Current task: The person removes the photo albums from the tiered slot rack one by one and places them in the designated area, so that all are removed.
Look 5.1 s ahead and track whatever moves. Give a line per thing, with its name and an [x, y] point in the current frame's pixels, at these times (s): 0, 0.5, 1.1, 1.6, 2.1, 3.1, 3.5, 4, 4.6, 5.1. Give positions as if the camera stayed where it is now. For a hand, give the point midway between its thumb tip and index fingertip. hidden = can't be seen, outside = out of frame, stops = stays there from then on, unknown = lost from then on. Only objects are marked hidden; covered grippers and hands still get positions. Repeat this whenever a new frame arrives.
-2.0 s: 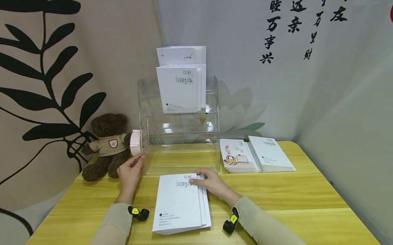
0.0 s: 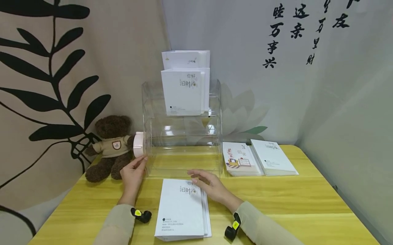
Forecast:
white photo album with Chinese title: [185, 92] [185, 92] [185, 92] [185, 92] [185, 92] [185, 96] [185, 104] [184, 103] [188, 113] [191, 132]
right hand: [187, 175] [186, 174] [196, 154] [198, 113] [188, 81] [186, 94] [184, 103] [184, 106] [196, 121] [200, 135]

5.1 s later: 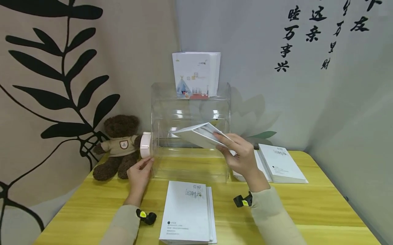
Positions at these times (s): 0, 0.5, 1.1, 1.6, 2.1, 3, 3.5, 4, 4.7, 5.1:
white photo album with Chinese title: [201, 137] [206, 135] [211, 134] [214, 141] [222, 148] [238, 204] [234, 208] [233, 208] stops
right hand: [212, 141] [217, 140] [222, 138] [223, 143] [231, 149] [238, 180] [231, 180] [232, 183] [230, 185] [230, 181]

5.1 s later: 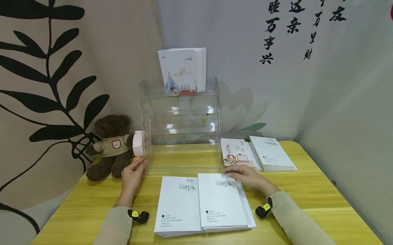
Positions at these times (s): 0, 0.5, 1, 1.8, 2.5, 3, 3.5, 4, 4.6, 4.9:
photo album with blue tent illustration: [182, 71] [182, 71] [182, 71] [182, 71] [183, 73] [178, 79] [177, 85] [180, 80] [183, 90] [191, 99]
right hand: [222, 173] [220, 173] [221, 169] [215, 84] [186, 55] [177, 75] [174, 85] [179, 82] [189, 88] [200, 99]

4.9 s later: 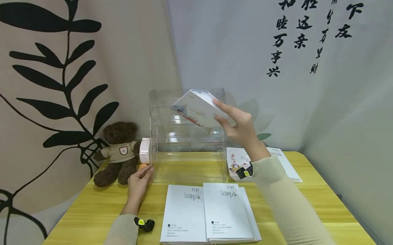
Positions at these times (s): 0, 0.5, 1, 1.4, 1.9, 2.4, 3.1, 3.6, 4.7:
photo album with blue tent illustration: [201, 110] [218, 129] [219, 131] [223, 132] [243, 155] [260, 166] [276, 200] [277, 211] [269, 211]
right hand: [211, 111] [231, 134] [233, 134] [239, 136] [255, 149] [269, 156] [276, 176] [270, 187] [262, 187]

